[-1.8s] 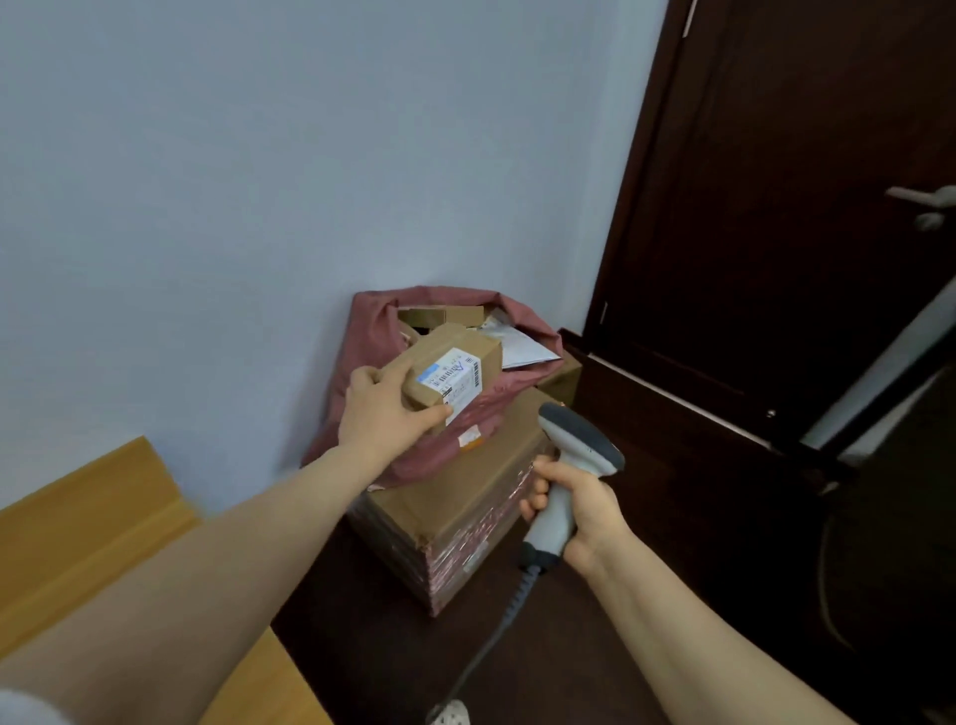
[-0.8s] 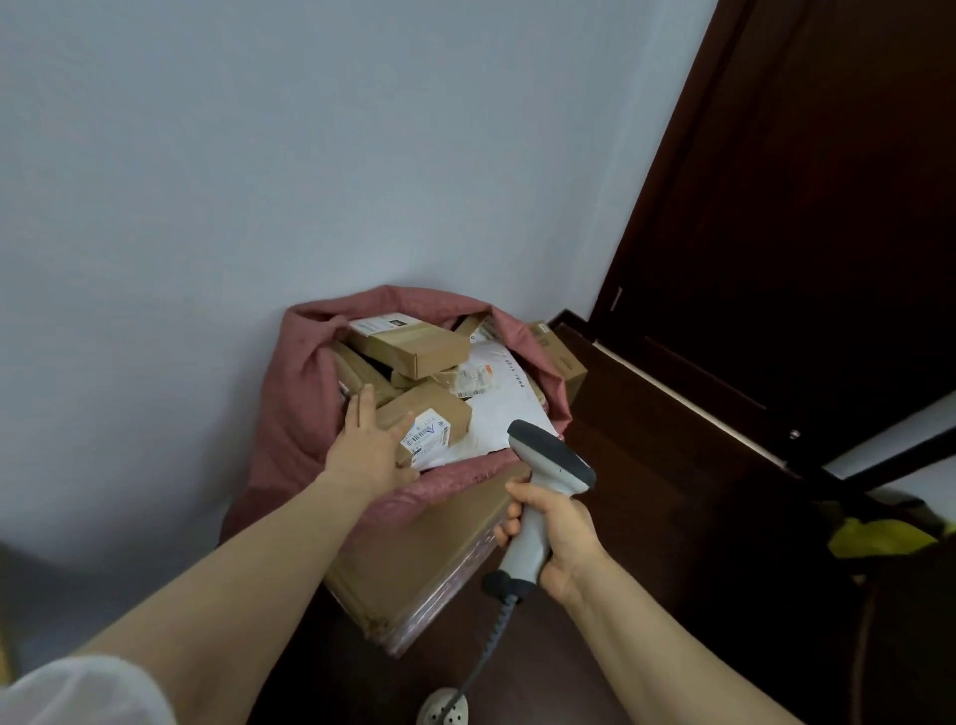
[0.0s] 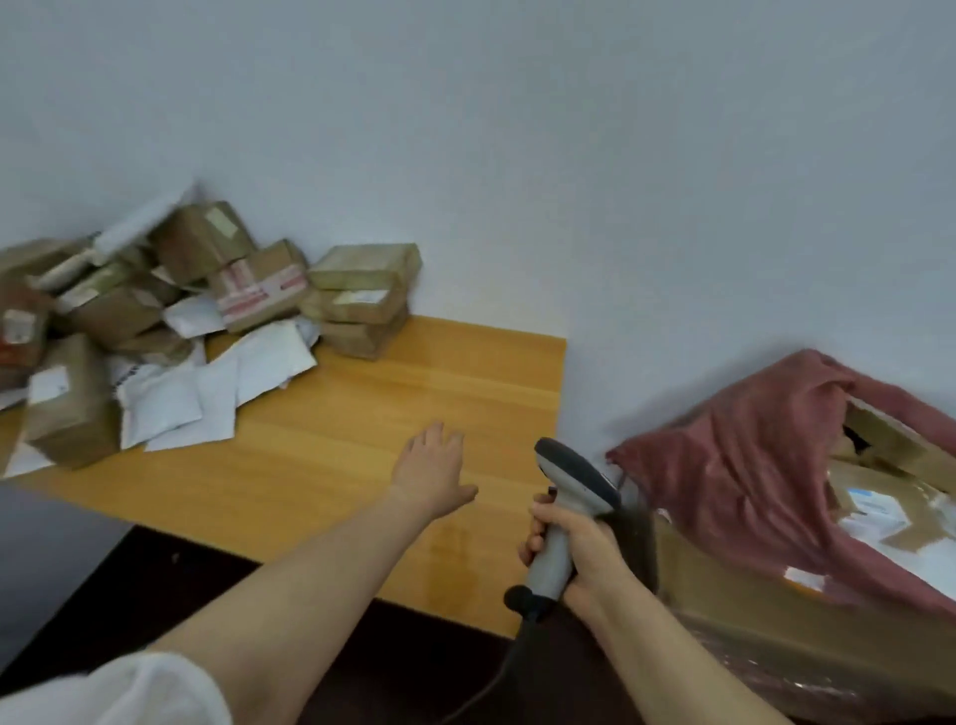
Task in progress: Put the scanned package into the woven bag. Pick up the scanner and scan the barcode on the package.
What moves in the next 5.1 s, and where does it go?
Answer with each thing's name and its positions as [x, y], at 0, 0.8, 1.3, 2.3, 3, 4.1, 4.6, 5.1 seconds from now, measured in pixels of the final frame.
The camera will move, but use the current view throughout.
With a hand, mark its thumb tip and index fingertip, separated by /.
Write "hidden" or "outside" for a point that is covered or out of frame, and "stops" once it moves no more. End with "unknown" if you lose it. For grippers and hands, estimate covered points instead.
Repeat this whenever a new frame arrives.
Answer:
gray handheld barcode scanner: [565, 522] [195, 415] [229, 393] [207, 366] [252, 373] [216, 350] stops
small white padded mailer: [160, 402] [160, 402] [148, 402] [181, 316] [209, 319] [219, 289] [208, 288] [218, 289]
left hand: [482, 483]/[459, 421] [113, 449]/[89, 420] [192, 420]/[138, 379] [148, 315]/[160, 314] [185, 319]/[194, 315] [213, 318]/[213, 314] [217, 317]/[215, 314] [235, 320]/[237, 318]
right hand: [522, 514]/[529, 512] [164, 427]/[165, 424] [205, 401]/[206, 398] [183, 371]/[186, 366] [226, 372]/[230, 368] [185, 343]/[199, 348] [187, 343]/[202, 348] [198, 341]/[205, 346]

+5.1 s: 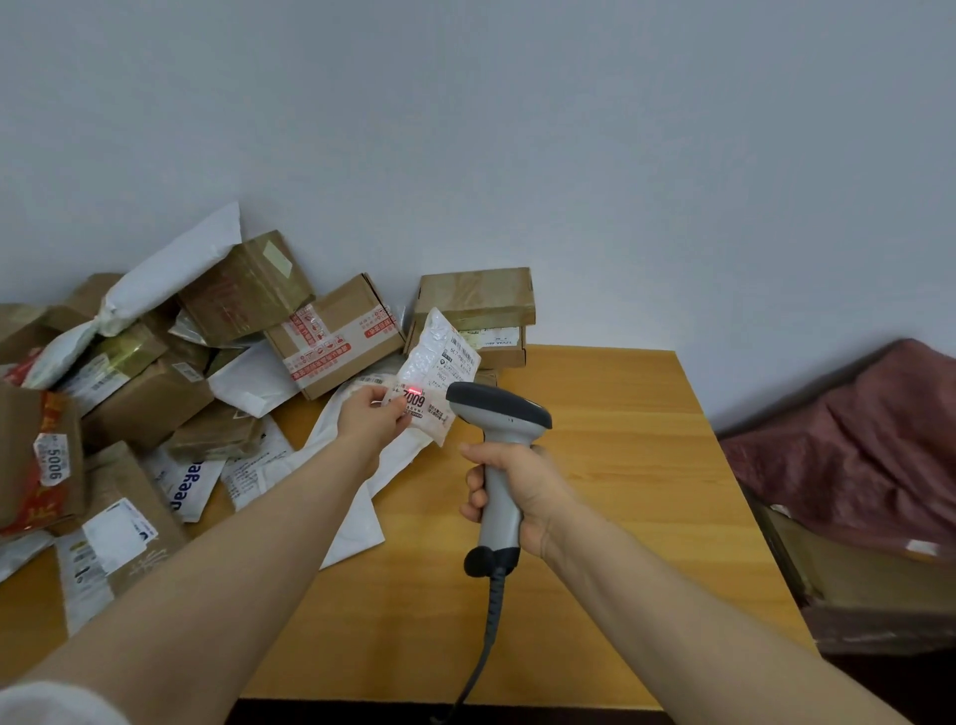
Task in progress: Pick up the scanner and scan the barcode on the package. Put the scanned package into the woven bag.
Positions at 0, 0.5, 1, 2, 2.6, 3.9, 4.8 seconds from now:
gray handheld barcode scanner: [500, 465] [715, 517] outside outside outside [513, 530] [529, 537]
small white padded mailer: [435, 374] [580, 414] [950, 479] outside outside stops
flat white mailer marked 3004: [353, 526] hidden hidden hidden hidden [302, 501] [399, 487]
left hand: [402, 399]/[395, 395] [568, 425]/[560, 420] outside outside [892, 566]/[855, 512] [325, 515]/[307, 497] [385, 530]/[376, 517]
right hand: [455, 457]/[472, 465] [672, 493]/[679, 498] outside outside outside [473, 529]/[474, 527] [488, 543]/[491, 540]

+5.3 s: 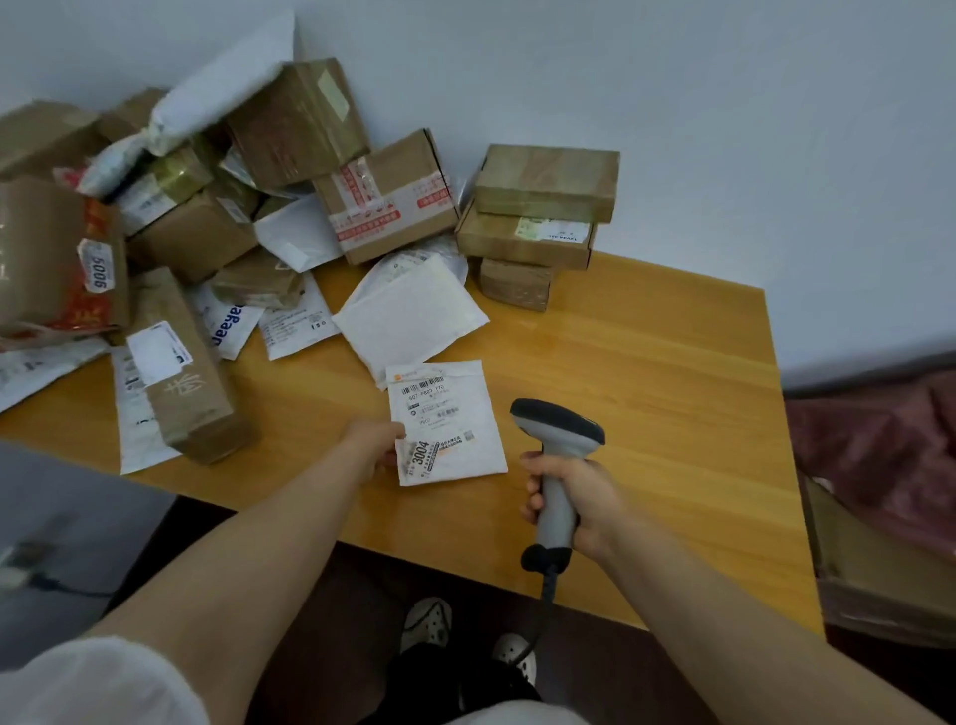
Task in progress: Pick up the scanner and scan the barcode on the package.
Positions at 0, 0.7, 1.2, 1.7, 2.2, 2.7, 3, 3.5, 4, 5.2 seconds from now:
gray handheld barcode scanner: [557, 477] [536, 460] [512, 469] [512, 475] [512, 473] [709, 517] [826, 575] [850, 587] [888, 604] hidden
flat white mailer marked 3004: [445, 422] [453, 407] [450, 409] [451, 410] [453, 407] [563, 390] [688, 417] [804, 448] outside outside
red woven bag: [881, 456] [881, 456] [881, 456] [881, 456] [881, 456] [881, 456] [881, 456] [881, 456] [881, 456] outside
left hand: [400, 437]/[404, 436] [414, 407]/[410, 403] [413, 408]/[406, 401] [418, 403]/[410, 400] [421, 401]/[415, 401] [519, 383]/[527, 380] [630, 400]/[645, 397] [728, 419]/[748, 419] outside outside
right hand: [518, 470]/[518, 468] [507, 478]/[514, 472] [496, 494]/[502, 487] [498, 498]/[502, 495] [495, 496]/[501, 494] [663, 508]/[656, 500] [766, 543]/[761, 551] [798, 566]/[800, 574] outside outside

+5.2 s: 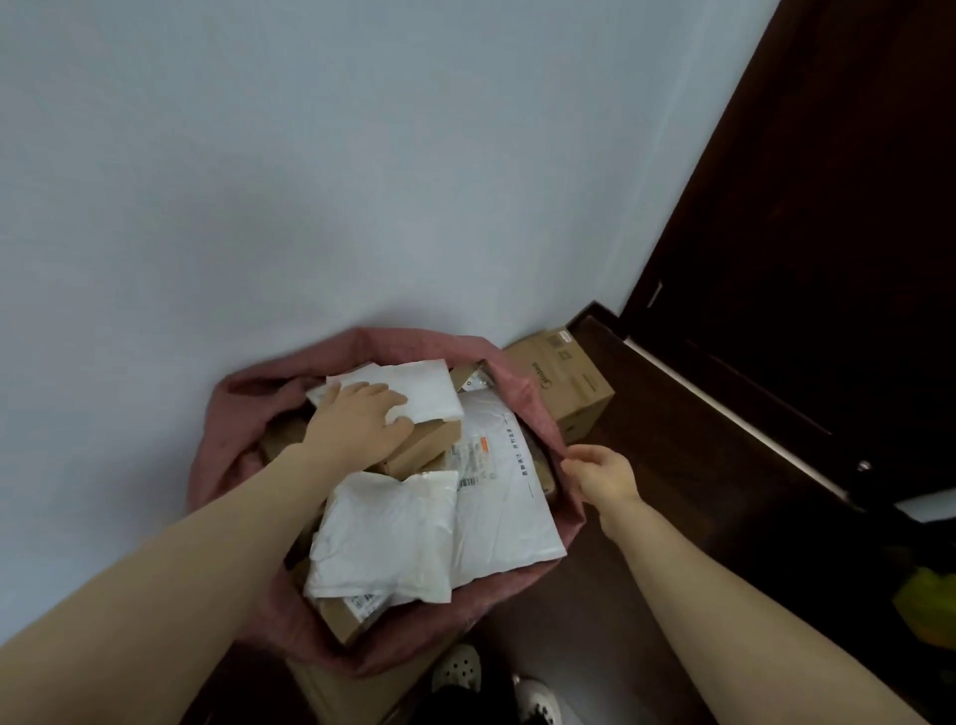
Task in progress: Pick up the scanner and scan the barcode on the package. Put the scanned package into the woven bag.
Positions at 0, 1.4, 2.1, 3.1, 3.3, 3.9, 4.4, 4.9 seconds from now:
flat white mailer marked 3004: [400, 393] [358, 392] [358, 392] [358, 392] [358, 392] [358, 392] [358, 392] hidden
red woven bag: [385, 501] [377, 483] [368, 436] [361, 459] [364, 460] [360, 463] [121, 718] [121, 718]
left hand: [401, 418]/[405, 397] [171, 435]/[160, 463] outside [50, 391]/[60, 409] [95, 394]/outside [231, 466]/[194, 414] outside unknown
right hand: [566, 466]/[569, 455] [479, 298]/[470, 325] [535, 191]/[516, 202] [460, 302]/[469, 303] [463, 303]/[518, 272] [483, 599]/[443, 588] outside unknown

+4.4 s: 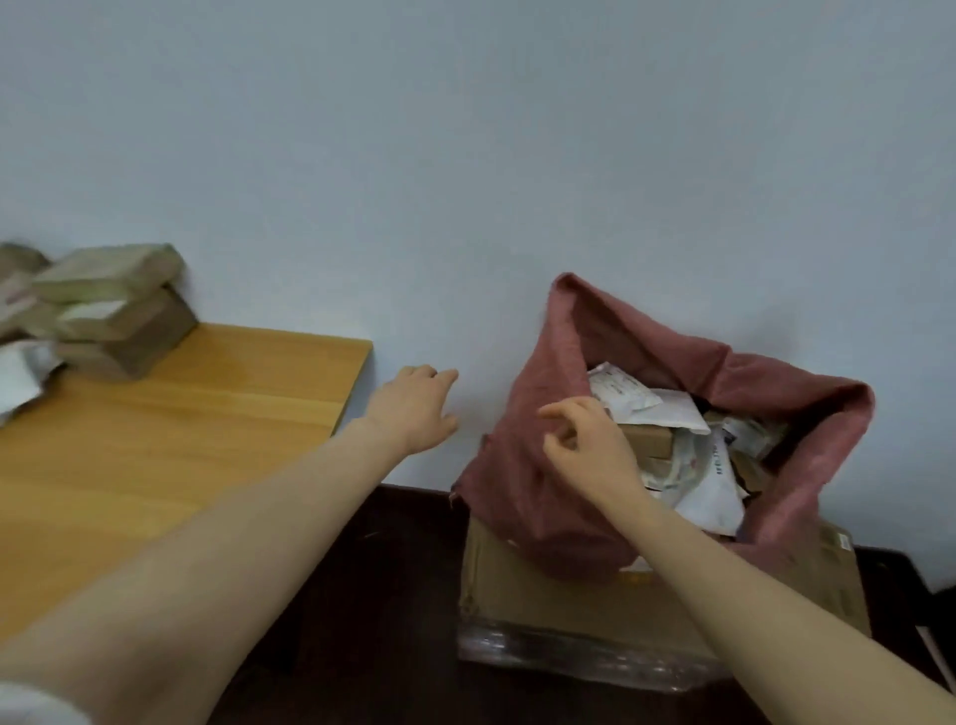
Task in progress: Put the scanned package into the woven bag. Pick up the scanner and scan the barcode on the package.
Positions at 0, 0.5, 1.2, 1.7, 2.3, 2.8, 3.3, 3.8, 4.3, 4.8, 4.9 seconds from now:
gray handheld barcode scanner: hidden [194, 600] [194, 600] [194, 600] [194, 600] [194, 600] [207, 589] [33, 481] outside outside outside
flat tape-wrapped cardboard box marked 060: [109, 271] [109, 271] [109, 271] [68, 257] outside outside outside outside outside outside outside
left hand: [457, 408]/[455, 363] outside outside outside outside outside outside outside outside outside outside
right hand: [550, 438]/[536, 416] outside/[30, 483] [72, 289]/[126, 249] [57, 272]/[84, 249] outside/[5, 308] outside [146, 593]/[194, 611] outside outside outside outside

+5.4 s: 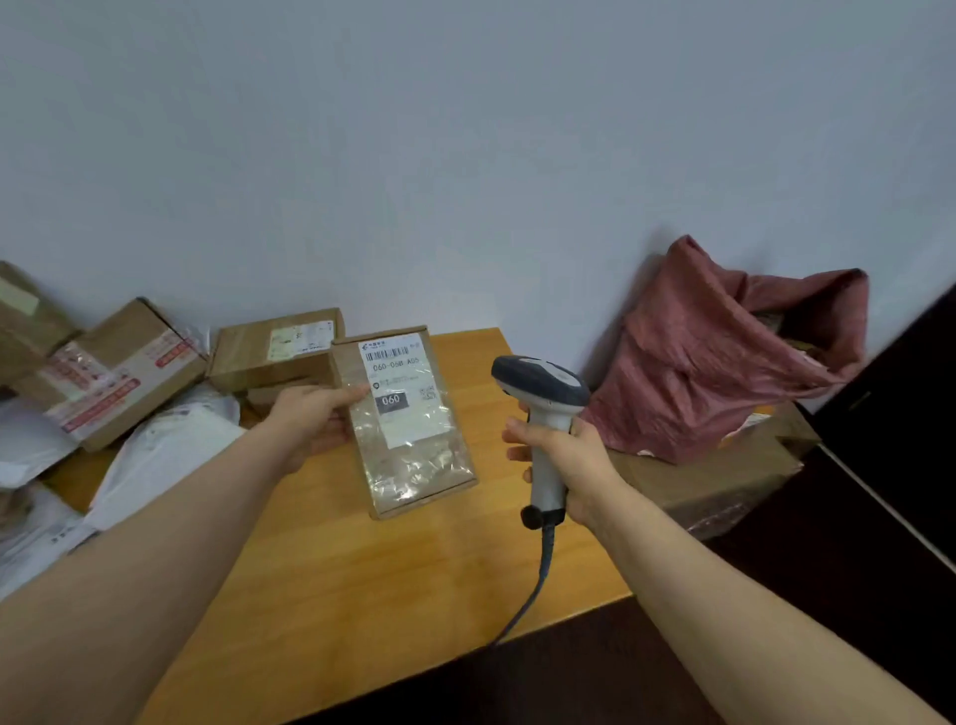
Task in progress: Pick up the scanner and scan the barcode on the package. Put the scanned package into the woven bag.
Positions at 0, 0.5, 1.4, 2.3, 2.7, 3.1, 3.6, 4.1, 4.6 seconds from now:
gray handheld barcode scanner: [545, 432] [879, 410] [922, 332] [809, 400] [660, 409] [434, 354] [394, 367] [459, 388] [475, 461]
flat tape-wrapped cardboard box marked 060: [403, 420] [753, 358] [777, 299] [766, 312] [766, 312] hidden hidden hidden hidden
flat cardboard box with green-and-white label: [276, 348] [276, 348] [276, 348] [276, 348] [276, 348] [276, 348] [291, 355] [366, 420] [404, 522]
left hand: [373, 392]/[358, 398] [778, 374]/[714, 383] [778, 288]/[768, 294] [675, 367]/[653, 339] [458, 415]/[434, 385] [282, 394]/[263, 354] [283, 381]/[286, 305] [393, 405]/[370, 396] [437, 506]/[391, 470]
right hand: [505, 423]/[516, 414] [787, 409]/[792, 403] [883, 324]/[884, 332] [736, 408]/[739, 402] [584, 424]/[587, 417] [406, 375]/[407, 372] [373, 381]/[372, 380] [437, 401]/[435, 402] [442, 465]/[441, 472]

